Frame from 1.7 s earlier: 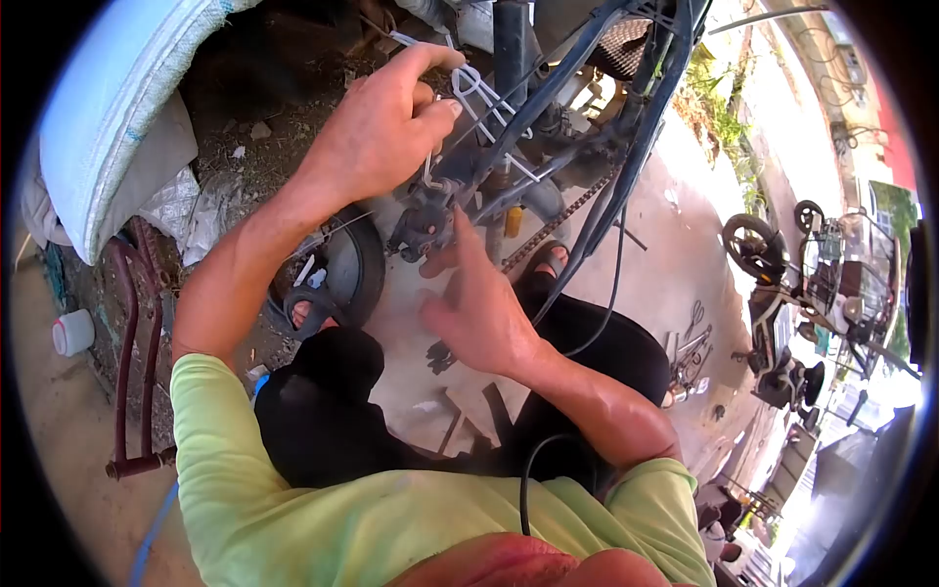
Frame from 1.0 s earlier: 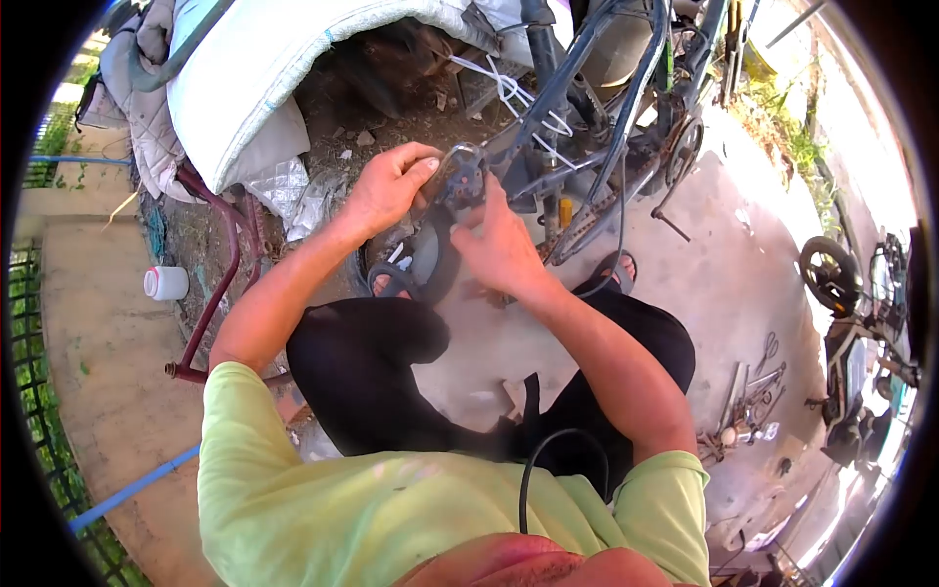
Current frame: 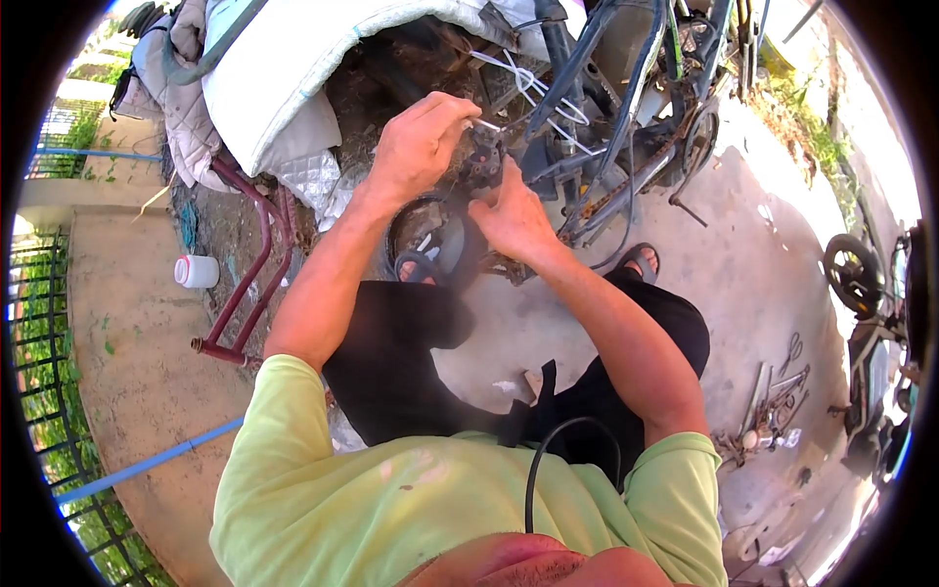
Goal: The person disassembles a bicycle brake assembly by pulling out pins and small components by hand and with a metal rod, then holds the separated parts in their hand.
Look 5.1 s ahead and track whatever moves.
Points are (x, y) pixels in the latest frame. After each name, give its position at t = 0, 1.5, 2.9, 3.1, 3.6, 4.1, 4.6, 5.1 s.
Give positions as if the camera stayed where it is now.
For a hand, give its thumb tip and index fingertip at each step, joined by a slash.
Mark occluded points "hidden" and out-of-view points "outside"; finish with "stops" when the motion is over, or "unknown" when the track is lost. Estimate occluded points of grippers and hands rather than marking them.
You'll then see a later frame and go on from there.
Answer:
silver L-shaped hex key: (486, 125) (472, 125) (471, 128) (464, 123) (466, 121) (458, 128) (460, 122) (464, 122)
left hand: (465, 123)/(473, 109) (452, 118)/(459, 116) (457, 101)/(461, 98) (444, 96)/(456, 100) (445, 116)/(441, 121) (453, 131)/(466, 123) (449, 93)/(460, 103) (448, 119)/(444, 117)
right hand: (476, 206)/(516, 162) (478, 207)/(518, 163) (483, 179)/(518, 151) (484, 174)/(519, 146) (487, 179)/(507, 126) (488, 182)/(502, 125) stops

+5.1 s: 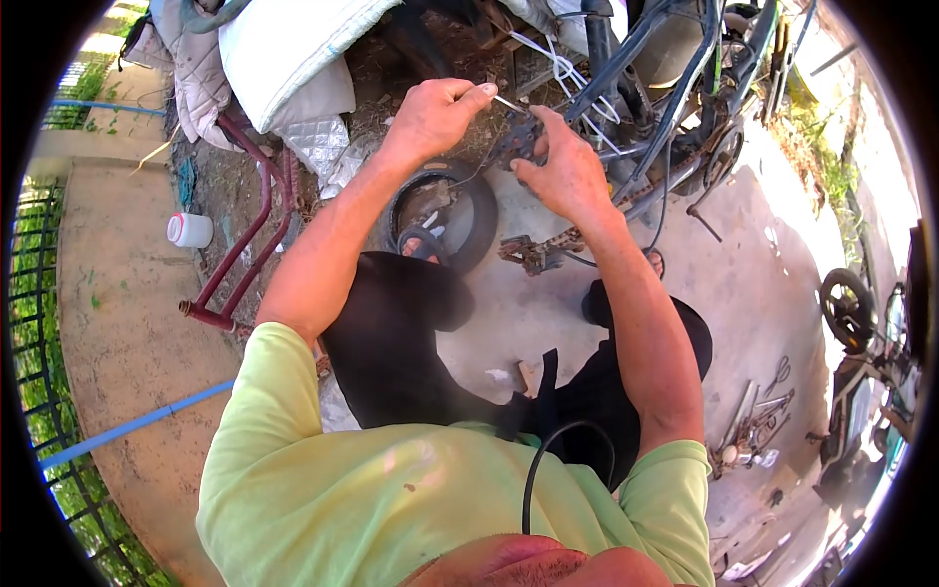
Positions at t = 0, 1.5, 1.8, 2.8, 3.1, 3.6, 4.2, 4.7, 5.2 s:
left hand: (489, 95)/(483, 92) (484, 98)/(482, 111) (489, 91)/(494, 90) (488, 77)/(499, 82) (488, 90)/(494, 99) (493, 100)/(502, 98) (506, 77)/(499, 81) (492, 86)/(496, 94) (490, 93)/(498, 94)
right hand: (522, 166)/(539, 114) (522, 167)/(541, 115) (522, 167)/(541, 115) (542, 160)/(540, 114) (541, 162)/(542, 113) (539, 162)/(542, 114) (537, 160)/(541, 114) (533, 164)/(542, 113) (522, 163)/(540, 114)

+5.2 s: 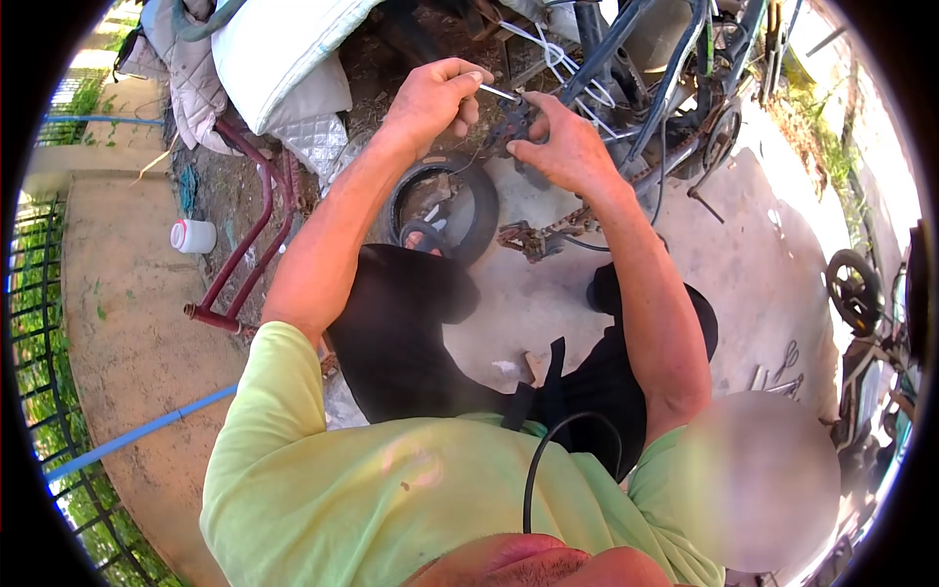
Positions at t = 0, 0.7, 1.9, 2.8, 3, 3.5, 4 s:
silver L-shaped hex key: (494, 91) (493, 92) (500, 89) (490, 82) (489, 75) (516, 59) (527, 65)
left hand: (480, 80)/(489, 81) (482, 64)/(484, 78) (482, 72)/(496, 77) (469, 62)/(474, 75) (469, 64)/(477, 72) (503, 107)/(511, 88) (508, 103)/(514, 91)

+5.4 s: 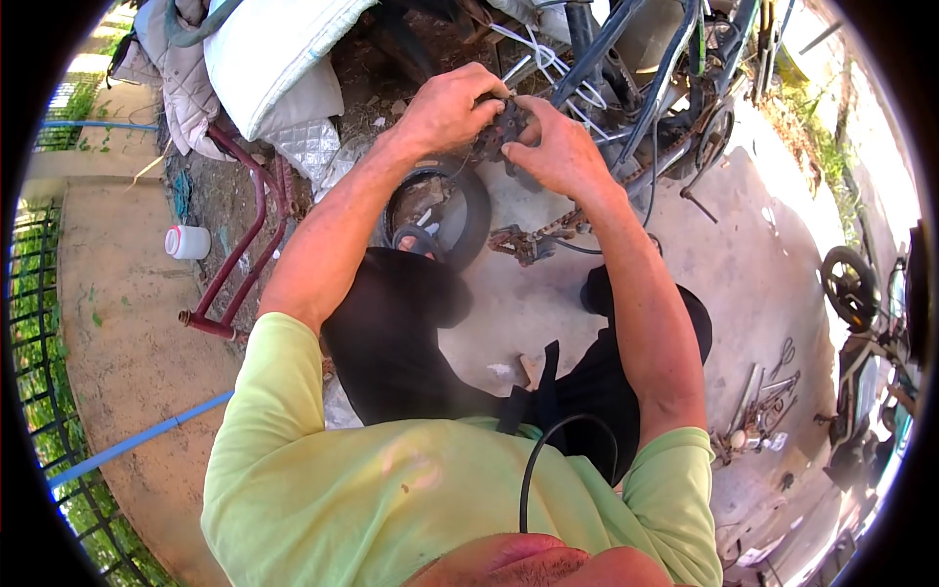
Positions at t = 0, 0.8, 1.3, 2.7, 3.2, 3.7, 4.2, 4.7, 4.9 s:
silver L-shaped hex key: (515, 70) (477, 77) (435, 81) (508, 96) (383, 56) (437, 122) hidden hidden hidden
thin metal rod with dark end fitting: hidden hidden hidden hidden (559, 173) (588, 171) (594, 127) hidden hidden
left hand: (498, 106)/(502, 93) (474, 106)/(473, 95) (441, 96)/(439, 92) (480, 137)/(478, 123) (382, 67)/(363, 73) (425, 130)/(435, 125) (468, 109)/(473, 110) (481, 131)/(474, 132) (479, 130)/(478, 127)
right hand: (513, 149)/(523, 104) (508, 145)/(519, 101) (506, 143)/(516, 102) (510, 99)/(495, 105) (604, 111)/(573, 112) (625, 109)/(622, 128) (630, 69)/(634, 78) (634, 49)/(601, 46) (638, 52)/(609, 50)

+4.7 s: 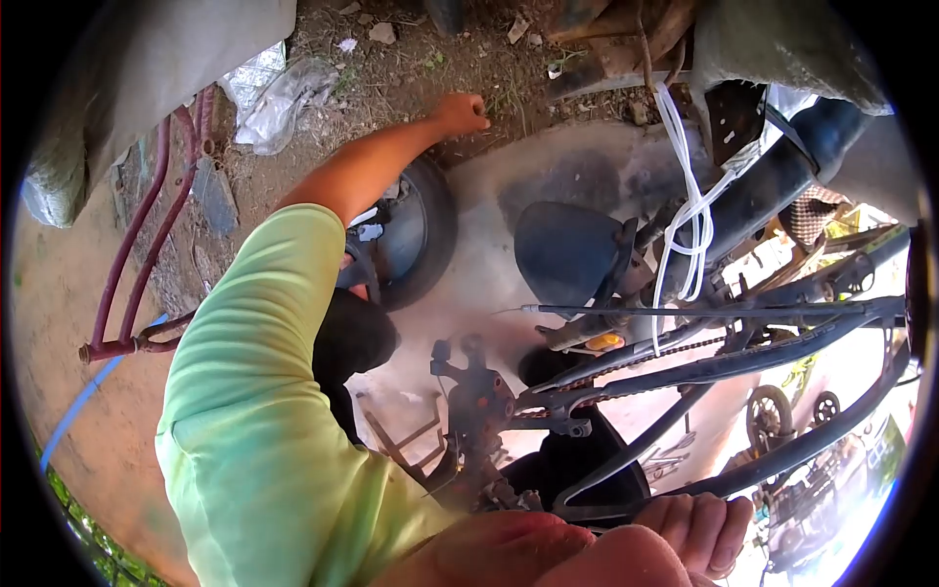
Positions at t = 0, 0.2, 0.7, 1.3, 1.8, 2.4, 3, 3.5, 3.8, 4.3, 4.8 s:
silver L-shaped hex key: hidden hidden hidden hidden hidden (449, 126) (399, 298) (357, 573) (381, 526) (434, 501) (441, 485)
thin metal rod with dark end fitting: hidden hidden hidden hidden hidden outside outside (451, 576) (500, 535) (518, 478) (507, 465)
left hand: (487, 123)/(477, 118) (485, 118)/(485, 110) (485, 118)/(488, 113) (506, 117)/(512, 113) (504, 120)/(503, 117) (469, 102)/(465, 93) outside outside/(357, 578) (389, 544)/(376, 520) (406, 506)/(426, 486) (413, 491)/(431, 466)
right hand: (749, 556)/(737, 547) (756, 537)/(747, 520) (750, 528)/(736, 517) (753, 516)/(734, 514) (747, 526)/(723, 530) outside (411, 573)/(382, 575) (452, 577)/(428, 569) (531, 536)/(503, 525) (520, 466)/(501, 455) (502, 453)/(485, 446)

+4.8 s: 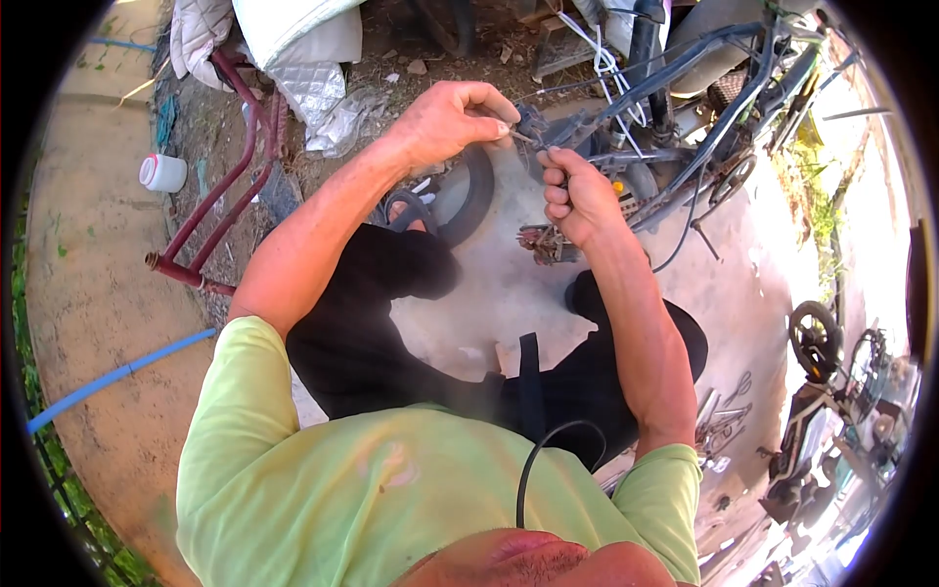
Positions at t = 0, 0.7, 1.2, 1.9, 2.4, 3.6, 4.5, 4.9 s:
left hand: (503, 126)/(510, 120) (512, 118)/(516, 120) (499, 127)/(520, 120) (525, 103)/(517, 109) (506, 103)/(511, 121) (501, 138)/(515, 126) (514, 99)/(517, 118) (511, 123)/(499, 130)

